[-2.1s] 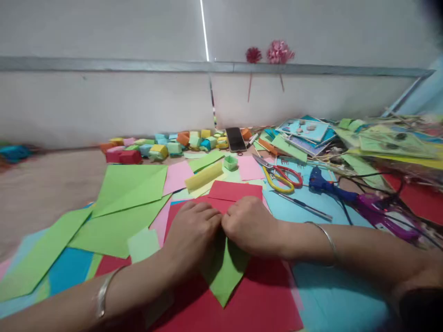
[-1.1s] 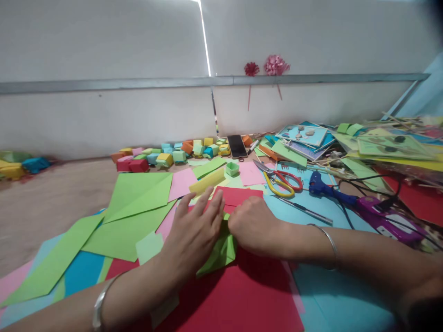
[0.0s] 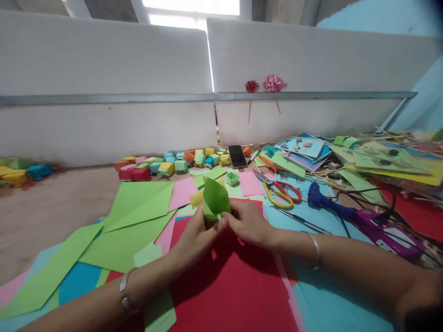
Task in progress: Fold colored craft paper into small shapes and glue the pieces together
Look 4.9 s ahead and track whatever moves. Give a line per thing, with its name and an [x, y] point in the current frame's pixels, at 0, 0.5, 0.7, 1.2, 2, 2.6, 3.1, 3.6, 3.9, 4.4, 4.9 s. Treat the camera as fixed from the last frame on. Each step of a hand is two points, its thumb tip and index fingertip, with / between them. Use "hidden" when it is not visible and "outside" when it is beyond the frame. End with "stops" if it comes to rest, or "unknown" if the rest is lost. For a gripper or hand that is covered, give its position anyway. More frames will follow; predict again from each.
green folded paper piece: [216, 201] [214, 209] [215, 210] [210, 209] [219, 215] [220, 213] [221, 220] [220, 223] stops
right hand: [226, 214]/[226, 220] [230, 220]/[225, 212] [227, 221]/[223, 212] [230, 217]/[227, 216] [225, 215]/[228, 212] [231, 210]/[225, 199] [230, 215]/[221, 204] [222, 225]/[219, 216] [217, 230]/[217, 222] [228, 221]/[229, 227] [232, 218]/[227, 224]

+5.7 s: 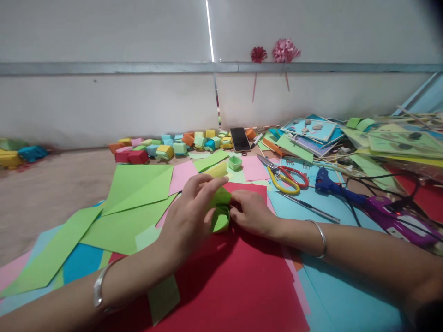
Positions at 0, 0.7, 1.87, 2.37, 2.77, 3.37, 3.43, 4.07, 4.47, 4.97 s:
green folded paper piece: [221, 210] [219, 213] [227, 198] [233, 195] [234, 198] [228, 207] [228, 207] [224, 207] [226, 201] [230, 197]
left hand: [208, 204]/[223, 190] [212, 206]/[215, 212] [226, 198]/[216, 194] [230, 203]/[225, 202] [231, 205]/[229, 206] [224, 194]/[223, 198] [221, 193]/[221, 198] [218, 202]/[219, 200] [216, 187]/[212, 187] [227, 206]/[220, 200]
right hand: [233, 208]/[233, 214] [231, 210]/[232, 216] [238, 202]/[234, 201] [240, 199]/[235, 199] [239, 199]/[236, 202] [239, 205]/[233, 208] [239, 205]/[232, 208] [237, 207]/[230, 209] [238, 201]/[230, 204] [239, 198]/[231, 200]

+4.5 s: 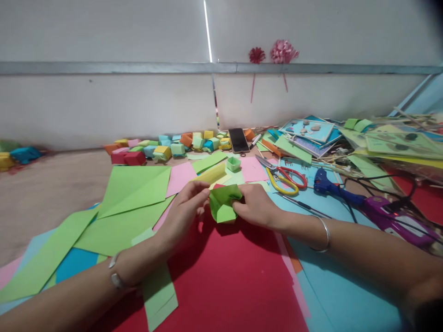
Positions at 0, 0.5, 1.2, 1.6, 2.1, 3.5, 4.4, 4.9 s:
green folded paper piece: [224, 203] [228, 199] [230, 196] [230, 197] [232, 199] [231, 195] [230, 198] [229, 200]
left hand: [214, 189]/[210, 189] [226, 208]/[218, 202] [233, 213]/[224, 206] [230, 212]/[221, 205] [231, 221]/[223, 205] [221, 201]/[217, 198] [221, 205]/[220, 204] [214, 202]/[219, 205]
right hand: [237, 202]/[228, 206] [237, 200]/[230, 202] [239, 196]/[232, 196] [238, 206]/[230, 202] [237, 205]/[230, 204] [235, 197]/[229, 195] [221, 203]/[224, 202] [221, 203]/[223, 201]

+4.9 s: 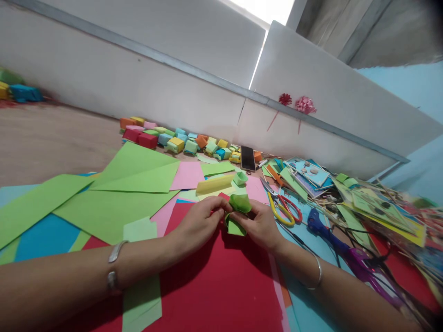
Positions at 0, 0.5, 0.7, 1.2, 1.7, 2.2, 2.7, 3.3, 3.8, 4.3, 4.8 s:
green folded paper piece: [238, 213] [240, 211] [240, 216] [239, 217] [241, 217] [239, 220] [238, 220] [236, 221] [235, 221] stops
left hand: [225, 210]/[227, 215] [231, 214]/[228, 214] [231, 213]/[227, 215] [228, 211]/[225, 215] [228, 215]/[228, 219] [229, 213]/[227, 219] [229, 213]/[222, 219] [232, 217]/[223, 225] [233, 220]/[227, 217] [235, 217]/[225, 226] [233, 218]/[222, 221]
right hand: [230, 213]/[230, 212] [233, 213]/[235, 205] [231, 218]/[232, 214] [232, 217]/[231, 217] [237, 215]/[237, 216] [234, 220]/[227, 210] [232, 222]/[225, 204] [228, 223]/[231, 212] [228, 224]/[233, 217] [228, 225]/[236, 219] [234, 224]/[234, 222]

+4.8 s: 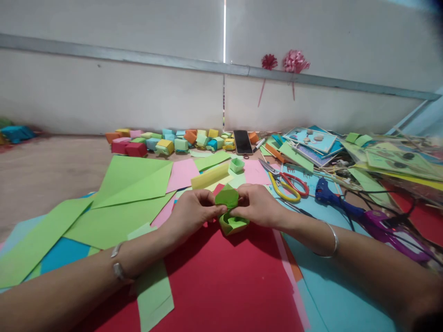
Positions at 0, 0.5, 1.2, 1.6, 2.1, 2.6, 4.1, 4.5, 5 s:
green folded paper piece: [230, 209] [231, 207] [231, 210] [234, 209] [233, 209] [229, 208] [242, 198] [242, 198] [240, 202]
left hand: [229, 208]/[219, 213] [226, 208]/[222, 218] [227, 203]/[216, 210] [215, 180]/[221, 195] [226, 205]/[220, 208] [224, 208]/[226, 207] [233, 214]/[234, 207] [232, 217]/[223, 209] [230, 219]/[224, 214]
right hand: [234, 213]/[233, 211] [234, 210]/[234, 208] [231, 214]/[231, 210] [232, 210]/[233, 209] [231, 212]/[231, 209] [233, 216]/[229, 211] [240, 201]/[238, 200] [242, 201]/[239, 198] [236, 210]/[232, 203]

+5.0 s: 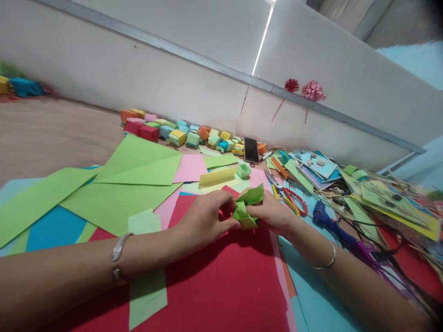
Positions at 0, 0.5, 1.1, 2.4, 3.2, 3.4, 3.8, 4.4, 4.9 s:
green folded paper piece: [248, 207] [249, 212] [246, 209] [241, 207] [242, 207] [242, 208] [240, 212] [246, 205] [247, 210]
left hand: [235, 222]/[230, 215] [228, 218]/[230, 222] [228, 217]/[224, 225] [230, 210]/[229, 217] [233, 214]/[231, 214] [233, 214]/[231, 216] [230, 218]/[232, 222] [232, 210]/[233, 214] [232, 208]/[235, 215]
right hand: [244, 214]/[240, 207] [240, 227]/[237, 208] [242, 222]/[238, 211] [238, 217]/[236, 214] [243, 217]/[242, 211] [241, 217]/[240, 208] [238, 222]/[239, 215] [242, 207]/[241, 200] [240, 209]/[243, 202]

